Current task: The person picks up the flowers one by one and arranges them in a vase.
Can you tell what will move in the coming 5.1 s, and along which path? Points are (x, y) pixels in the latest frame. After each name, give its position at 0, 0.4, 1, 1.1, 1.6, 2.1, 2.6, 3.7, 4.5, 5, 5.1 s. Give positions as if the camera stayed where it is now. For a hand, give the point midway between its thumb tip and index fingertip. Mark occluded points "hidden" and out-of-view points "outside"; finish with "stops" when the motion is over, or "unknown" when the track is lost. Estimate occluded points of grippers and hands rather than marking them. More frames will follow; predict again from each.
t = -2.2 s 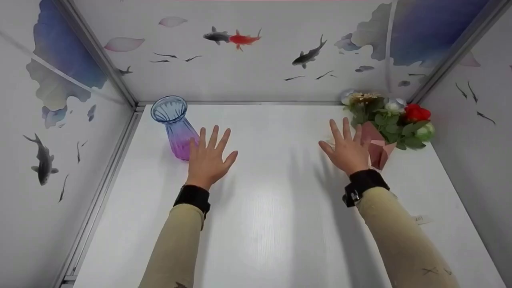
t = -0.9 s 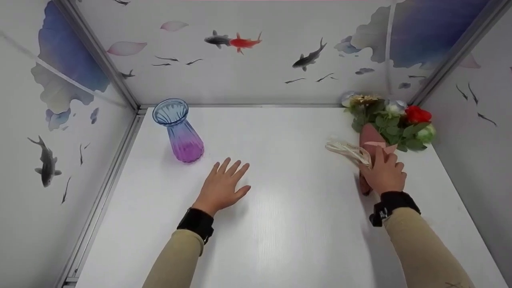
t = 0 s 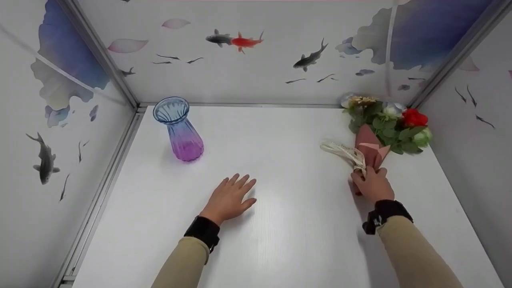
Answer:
bunch of artificial flowers: (386, 125) (381, 127) (373, 130) (371, 131) (362, 134) (353, 136) (344, 137) (332, 137) (317, 133) (304, 130) (302, 129)
dusty pink wrapping paper: (369, 154) (361, 156) (346, 157) (344, 158) (331, 158) (321, 160) (313, 161) (301, 164) (293, 166) (288, 167) (287, 167)
cream ribbon: (355, 159) (347, 160) (331, 161) (328, 162) (316, 163) (306, 166) (296, 169) (285, 172) (279, 177) stops
right hand: (360, 175) (351, 176) (336, 179) (333, 180) (321, 179) (309, 182) (302, 184) (293, 188) stops

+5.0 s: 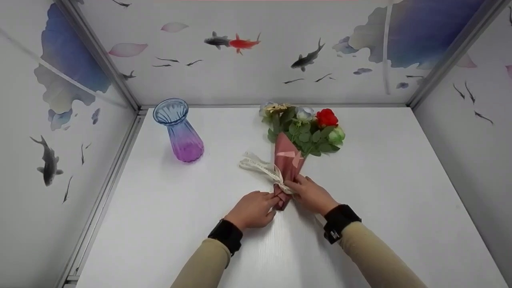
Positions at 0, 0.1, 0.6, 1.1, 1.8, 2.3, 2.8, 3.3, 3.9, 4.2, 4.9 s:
bunch of artificial flowers: (302, 129) (300, 128) (291, 127) (280, 125) stops
left hand: (279, 206) (279, 206) (280, 208) (282, 209) (276, 189) (276, 174) (277, 172) (274, 175) (269, 175) (268, 172) (266, 169)
right hand: (292, 189) (292, 189) (290, 188) (292, 187) (296, 178) (302, 178) (303, 174) (306, 171) (310, 169) (315, 175) (298, 193)

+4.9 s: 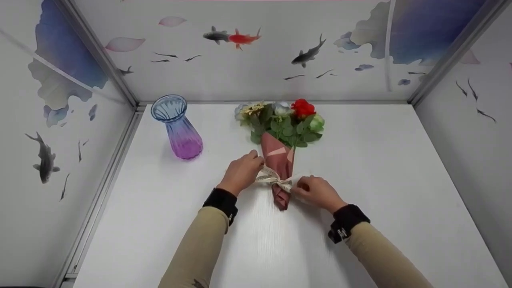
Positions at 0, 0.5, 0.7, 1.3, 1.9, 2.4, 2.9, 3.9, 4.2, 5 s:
left hand: (266, 167) (264, 167) (262, 168) (256, 169) (240, 168) (224, 169) (209, 170) (187, 173) (177, 174) (166, 177)
right hand: (298, 191) (298, 191) (300, 191) (306, 195) (310, 197) (312, 198) (314, 196) (322, 188) (325, 188) (344, 184)

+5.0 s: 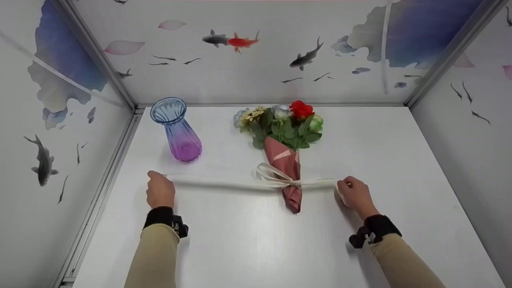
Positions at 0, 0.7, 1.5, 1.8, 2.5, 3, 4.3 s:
left hand: (165, 179) (178, 173) (228, 170) (246, 174) (265, 186) (264, 185) (258, 185)
right hand: (342, 185) (353, 180) (338, 174) (323, 180) (310, 194) (317, 194) (339, 181)

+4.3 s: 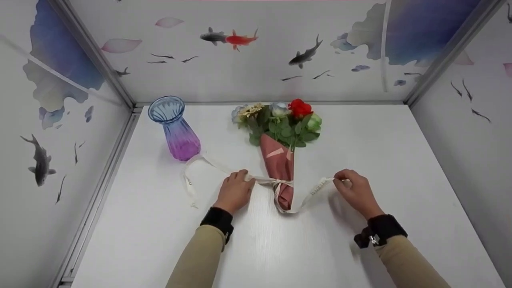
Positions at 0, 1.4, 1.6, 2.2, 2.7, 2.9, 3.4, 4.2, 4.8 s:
left hand: (257, 184) (256, 184) (257, 184) (275, 182) (281, 180) (281, 180) (277, 178) (271, 177) (265, 175)
right hand: (338, 179) (360, 158) (351, 161) (307, 178) (288, 182) (288, 183) (291, 182) (292, 178) (295, 175)

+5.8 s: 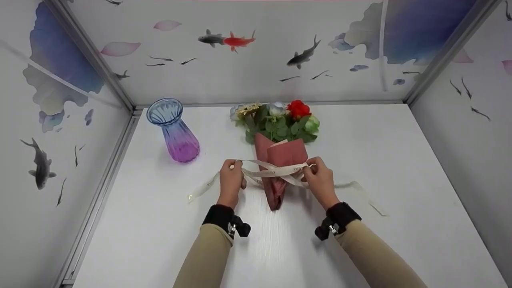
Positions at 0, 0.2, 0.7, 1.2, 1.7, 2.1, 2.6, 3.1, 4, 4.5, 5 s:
cream ribbon: (278, 171) (278, 175) (278, 185) (272, 187) (272, 200) (275, 205) (246, 182) (245, 184) (246, 185) (233, 189) (233, 189)
left hand: (246, 163) (239, 162) (227, 159) (217, 151) (201, 144) (187, 140) (171, 138) (163, 140) (159, 153) (218, 154) (266, 181)
right hand: (309, 167) (312, 166) (319, 163) (326, 158) (335, 157) (342, 155) (352, 152) (361, 152) (362, 152) (327, 156) (301, 174)

